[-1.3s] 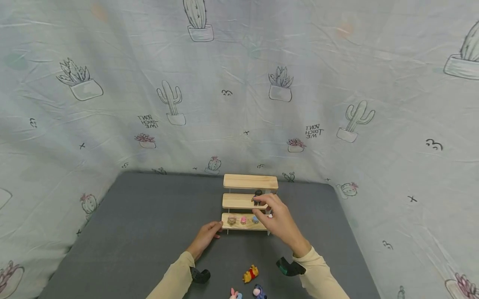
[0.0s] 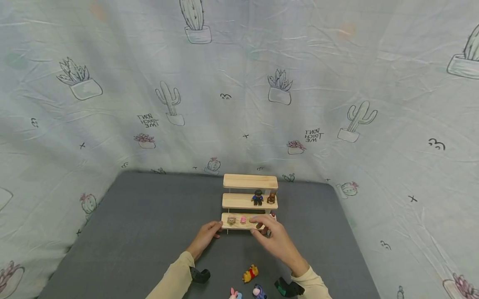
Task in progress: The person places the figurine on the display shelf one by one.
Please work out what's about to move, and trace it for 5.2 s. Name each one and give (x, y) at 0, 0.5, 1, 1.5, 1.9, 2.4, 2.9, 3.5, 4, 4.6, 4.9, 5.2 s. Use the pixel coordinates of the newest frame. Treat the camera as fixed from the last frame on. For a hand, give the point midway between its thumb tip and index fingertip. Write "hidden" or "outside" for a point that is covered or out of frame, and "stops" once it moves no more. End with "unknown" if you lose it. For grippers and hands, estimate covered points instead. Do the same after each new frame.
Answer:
yellow and red Winnie the Pooh figurine: (251, 273) (251, 273) (251, 273) (251, 273) (251, 273) (251, 273) (250, 274) (250, 274) (250, 268) (253, 263) (254, 258) (254, 257)
right hand: (247, 229) (247, 236) (248, 244) (247, 251) (247, 254) (244, 266) (243, 278) (243, 281) (244, 274) (246, 269) (246, 259) (248, 257)

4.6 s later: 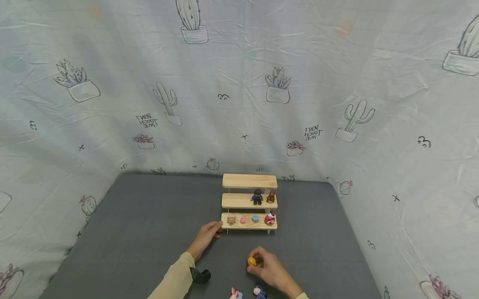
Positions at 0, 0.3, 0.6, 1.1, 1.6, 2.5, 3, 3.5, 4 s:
yellow and red Winnie the Pooh figurine: (252, 262) (254, 257) (253, 256) (251, 256) (250, 251) (246, 238) (247, 226) (243, 222) (246, 219)
left hand: (220, 226) (220, 226) (221, 226) (220, 227) (220, 227) (220, 226) (220, 226) (218, 229) (219, 236)
right hand: (246, 267) (246, 258) (247, 256) (247, 257) (246, 251) (242, 237) (243, 225) (240, 220) (244, 218)

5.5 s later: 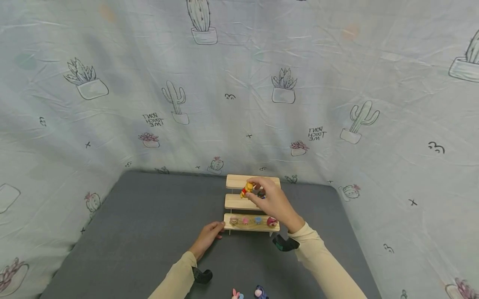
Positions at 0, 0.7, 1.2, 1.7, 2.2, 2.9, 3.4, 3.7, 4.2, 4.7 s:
yellow and red Winnie the Pooh figurine: (248, 190) (248, 179) (249, 176) (247, 180) (245, 187) (246, 191) (244, 194) stops
right hand: (245, 190) (245, 178) (247, 176) (244, 181) (242, 186) (242, 191) (241, 194) stops

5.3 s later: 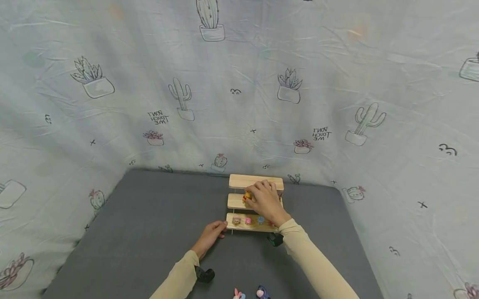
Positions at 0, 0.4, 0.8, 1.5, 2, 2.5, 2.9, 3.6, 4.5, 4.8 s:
right hand: (243, 197) (244, 198) (246, 197) (246, 205) (245, 213) (243, 224) (245, 230) (249, 242) (253, 257) (254, 260)

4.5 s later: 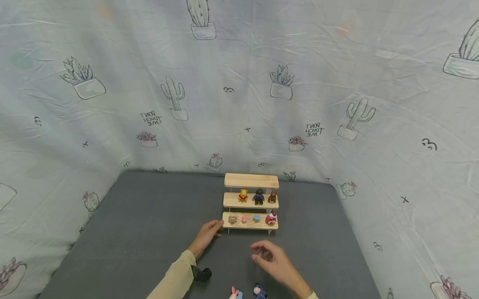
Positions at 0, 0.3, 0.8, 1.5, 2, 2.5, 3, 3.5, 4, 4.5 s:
blue-purple Eeyore figurine: (260, 292) (260, 292) (260, 292) (260, 292) (260, 288) (261, 286) (260, 282) (257, 279) (257, 278) (261, 261)
right hand: (249, 255) (250, 258) (249, 269) (250, 283) (252, 293) (252, 292) (251, 289) (249, 285) (249, 282) (257, 264)

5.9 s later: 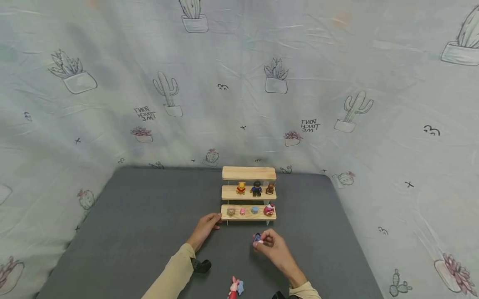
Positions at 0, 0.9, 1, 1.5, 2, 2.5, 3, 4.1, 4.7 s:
blue-purple Eeyore figurine: (257, 239) (258, 224) (259, 221) (263, 204) (264, 190) (264, 177) (266, 166) stops
right hand: (254, 245) (255, 221) (255, 219) (261, 203) (262, 189) (261, 176) (263, 165) stops

